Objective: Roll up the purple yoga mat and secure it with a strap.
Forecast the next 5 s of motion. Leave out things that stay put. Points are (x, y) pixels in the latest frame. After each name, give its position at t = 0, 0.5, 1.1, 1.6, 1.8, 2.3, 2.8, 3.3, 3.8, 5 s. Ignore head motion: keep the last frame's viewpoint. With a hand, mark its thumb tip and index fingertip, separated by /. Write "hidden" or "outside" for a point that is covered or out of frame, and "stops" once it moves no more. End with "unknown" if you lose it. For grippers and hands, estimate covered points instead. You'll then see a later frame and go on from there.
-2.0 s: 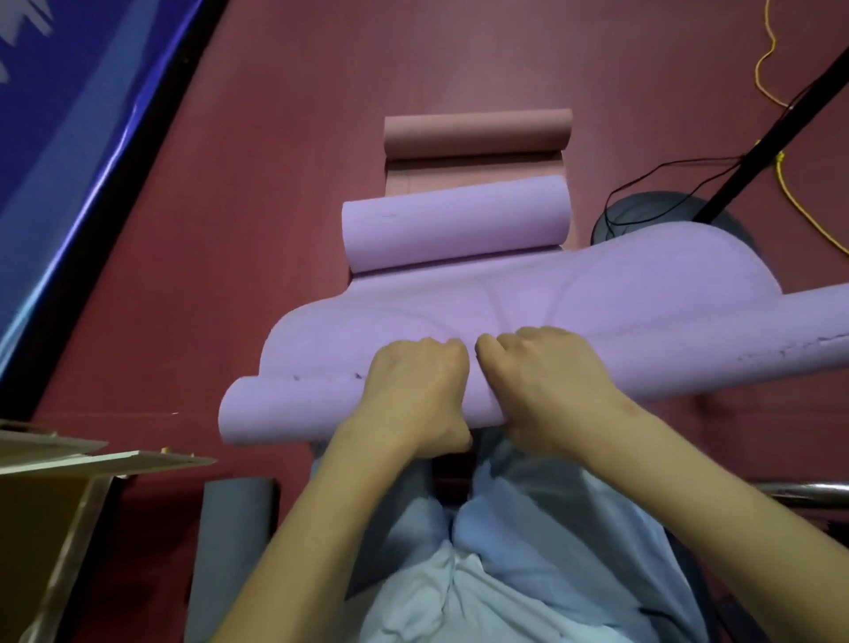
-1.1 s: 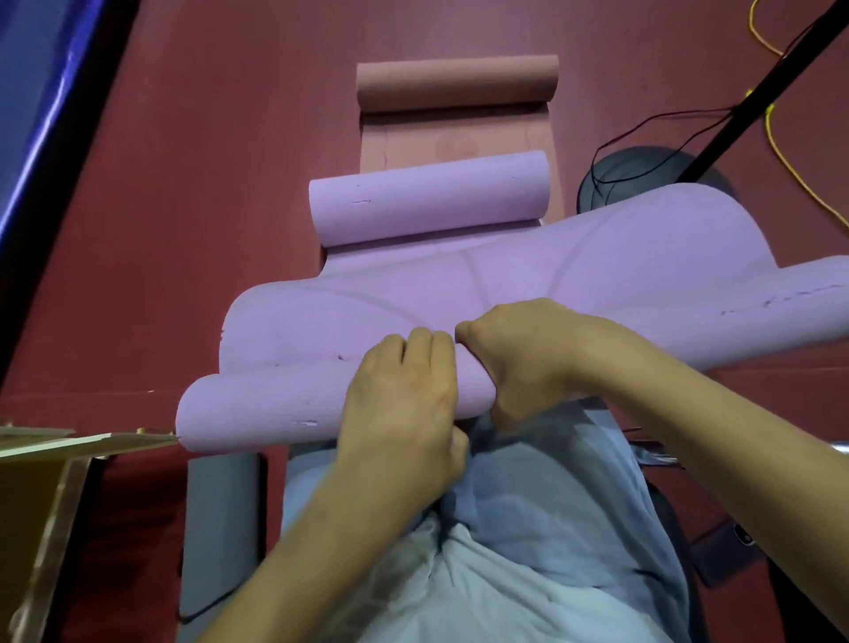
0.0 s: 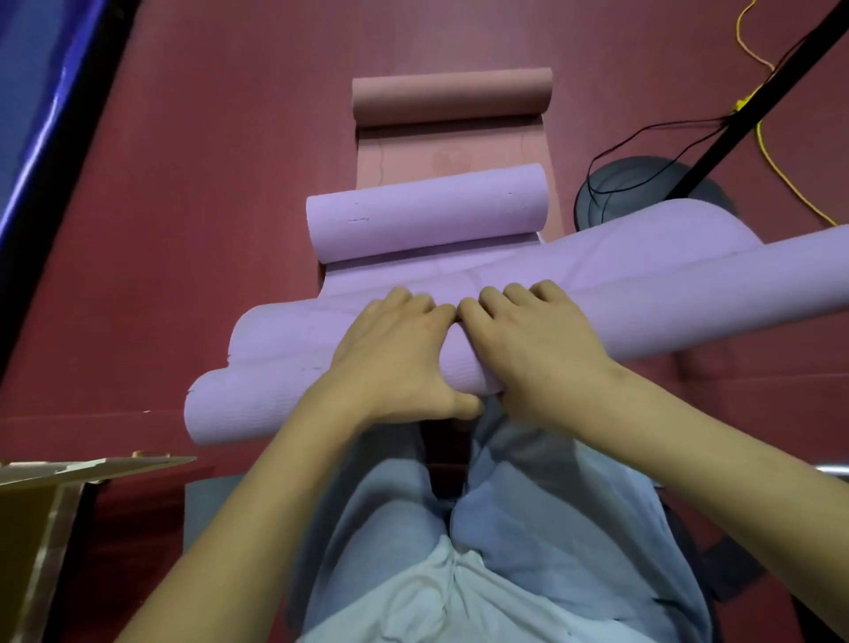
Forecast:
purple yoga mat: (460, 351) (467, 341) (461, 331) (454, 296) (453, 298) (463, 422) (455, 393) (447, 379) (445, 360) (440, 318)
left hand: (480, 401)/(451, 340) (464, 414)/(425, 329) (438, 360)/(436, 308) (449, 349)/(442, 292) (450, 352)/(440, 298) (462, 485)/(444, 404) (468, 449)/(437, 360) (434, 444)/(419, 372) (450, 406)/(439, 341) (435, 355)/(401, 301)
right hand: (504, 382)/(474, 318) (501, 375)/(474, 317) (508, 348)/(478, 312) (475, 329)/(460, 269) (481, 336)/(458, 279) (481, 452)/(469, 393) (496, 448)/(460, 376) (485, 415)/(452, 362) (483, 409)/(473, 336) (463, 363)/(446, 286)

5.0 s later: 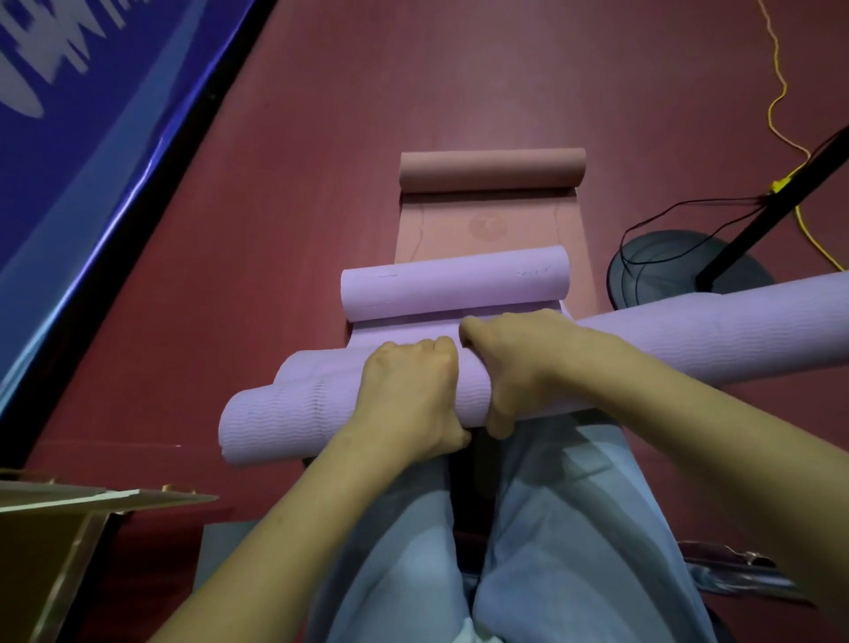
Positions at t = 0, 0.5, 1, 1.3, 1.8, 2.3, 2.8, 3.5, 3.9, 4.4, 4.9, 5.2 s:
purple yoga mat: (474, 384) (469, 363) (468, 362) (477, 431) (479, 452) (478, 434) (480, 411) (460, 389) (463, 377) (460, 379) (482, 486) (481, 477)
left hand: (466, 420)/(438, 366) (470, 420)/(447, 365) (468, 417)/(452, 370) (477, 500)/(455, 432) (490, 528)/(481, 421) (497, 512)/(456, 393) (479, 476)/(449, 402) (474, 466)/(430, 366) (446, 420)/(431, 357) (448, 433)/(431, 361) (466, 531)/(448, 464) (467, 545)/(444, 460)
right hand: (494, 432)/(482, 354) (498, 390)/(482, 334) (499, 402)/(474, 328) (509, 453)/(487, 382) (513, 490)/(475, 395) (502, 502)/(482, 411) (512, 478)/(500, 385) (493, 447)/(476, 374) (496, 419)/(475, 353) (489, 415)/(477, 347) (550, 557)/(513, 476) (524, 550)/(508, 459)

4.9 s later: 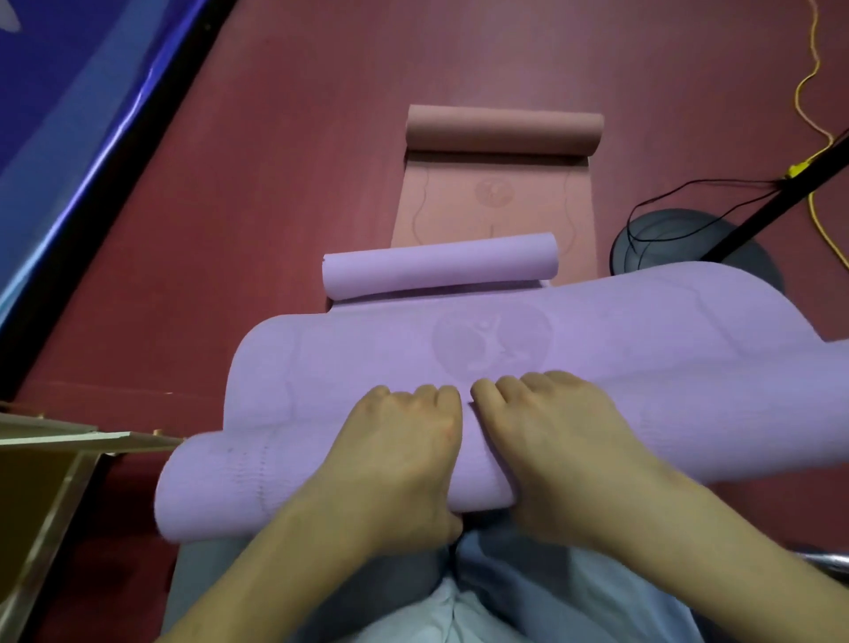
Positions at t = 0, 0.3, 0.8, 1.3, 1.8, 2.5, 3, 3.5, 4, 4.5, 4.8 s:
purple yoga mat: (478, 444) (477, 436) (462, 415) (445, 393) (447, 377) (440, 346) (454, 337) (488, 302) (492, 333) (493, 422) (496, 396)
left hand: (458, 486)/(446, 421) (458, 499)/(440, 417) (462, 475)/(444, 376) (449, 483)/(410, 337) (437, 426)/(428, 348) (455, 397)/(417, 308) (436, 391)/(409, 308) (434, 363)/(422, 282) (430, 401)/(411, 327) (423, 504)/(408, 417) (426, 470)/(429, 390)
right hand: (538, 514)/(509, 437) (514, 507)/(504, 421) (488, 457)/(466, 365) (473, 458)/(462, 378) (463, 418)/(464, 347) (458, 402)/(460, 331) (459, 397)/(451, 313) (559, 362)/(517, 255) (565, 382)/(530, 285) (583, 502)/(541, 386) (580, 470)/(532, 332)

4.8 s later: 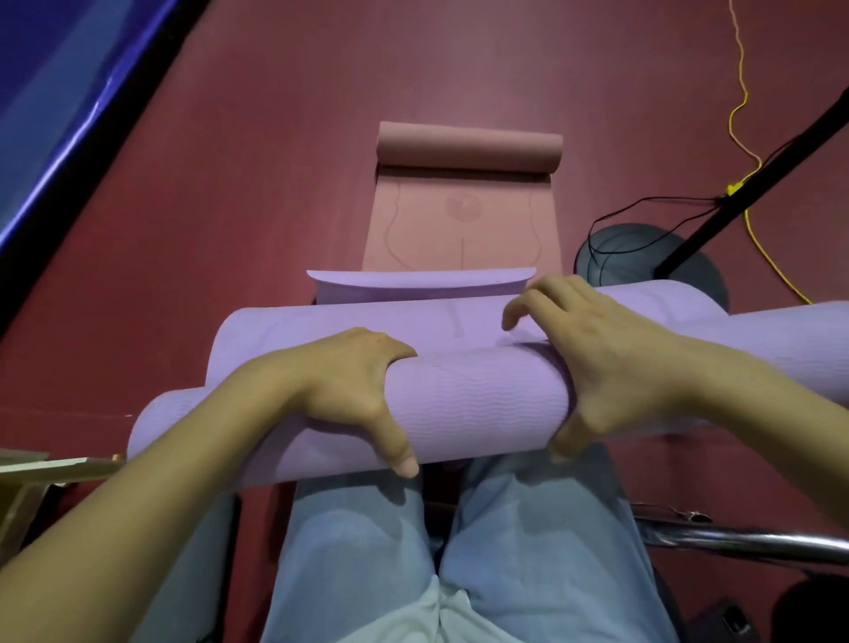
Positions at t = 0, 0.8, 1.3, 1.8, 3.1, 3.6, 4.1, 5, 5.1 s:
purple yoga mat: (475, 400) (465, 341) (463, 336) (467, 337) (491, 372) (487, 354) (476, 337) (474, 356) (479, 373)
left hand: (410, 475)/(409, 398) (396, 336)/(383, 303) (415, 424)/(375, 343) (412, 395)/(392, 308) (429, 430)/(461, 340) (432, 390)/(448, 296) (438, 374)/(413, 320) (442, 423)/(394, 348) (444, 438)/(395, 369)
right hand: (556, 467)/(507, 339) (512, 399)/(516, 293) (518, 413)/(512, 305) (517, 392)/(522, 305) (547, 410)/(540, 308) (549, 444)/(554, 299) (535, 400)/(528, 298) (558, 400)/(533, 345) (573, 418)/(540, 367)

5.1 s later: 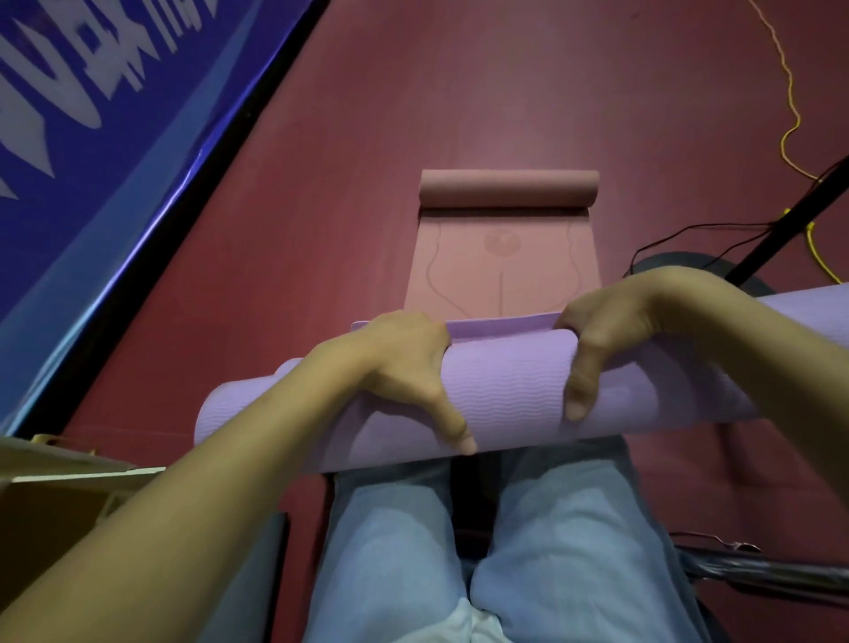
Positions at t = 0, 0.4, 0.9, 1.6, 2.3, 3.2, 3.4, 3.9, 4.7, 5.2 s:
purple yoga mat: (504, 388) (520, 444) (516, 402) (506, 377) (493, 369) (517, 470) (520, 436) (502, 409) (479, 381) (475, 360)
left hand: (471, 445)/(429, 385) (485, 509)/(449, 440) (478, 419)/(486, 369) (466, 376)/(443, 348) (460, 440)/(435, 354) (460, 546)/(433, 440) (464, 496)/(444, 424) (468, 444)/(478, 373) (455, 359)/(426, 337) (444, 433)/(431, 333)
right hand: (591, 427)/(565, 386) (621, 493)/(575, 435) (562, 455)/(592, 378) (556, 440)/(539, 342) (547, 417)/(521, 318) (580, 540)/(555, 424) (568, 482)/(549, 376) (540, 440)/(537, 366) (508, 449)/(510, 358) (487, 419)/(484, 287)

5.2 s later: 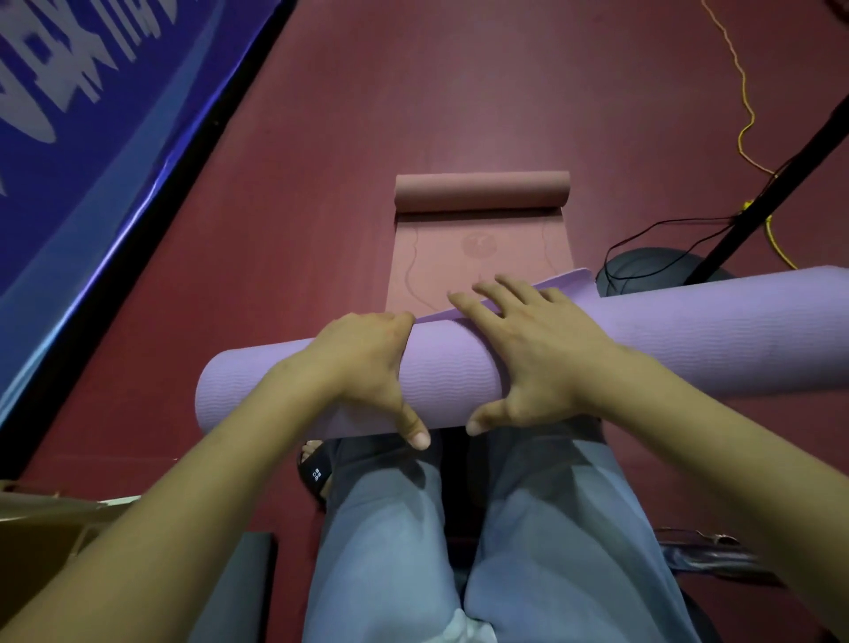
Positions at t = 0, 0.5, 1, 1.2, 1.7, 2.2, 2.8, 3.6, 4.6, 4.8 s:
purple yoga mat: (454, 371) (462, 398) (474, 405) (480, 395) (465, 380) (468, 366) (494, 395) (468, 360) (480, 377) (503, 430)
left hand: (426, 447)/(410, 345) (449, 465)/(410, 397) (436, 467)/(436, 430) (439, 446)/(452, 384) (421, 360)/(414, 329) (451, 444)/(408, 349) (470, 469)/(429, 406) (435, 335)/(417, 317) (436, 413)/(405, 376) (428, 462)/(429, 439)
right hand: (469, 430)/(459, 297) (497, 441)/(473, 349) (489, 442)/(499, 358) (481, 424)/(509, 357) (465, 326)/(491, 340) (466, 285)/(489, 305) (476, 326)/(498, 324) (483, 308)/(515, 321) (477, 293)/(503, 294) (485, 345)/(496, 353)

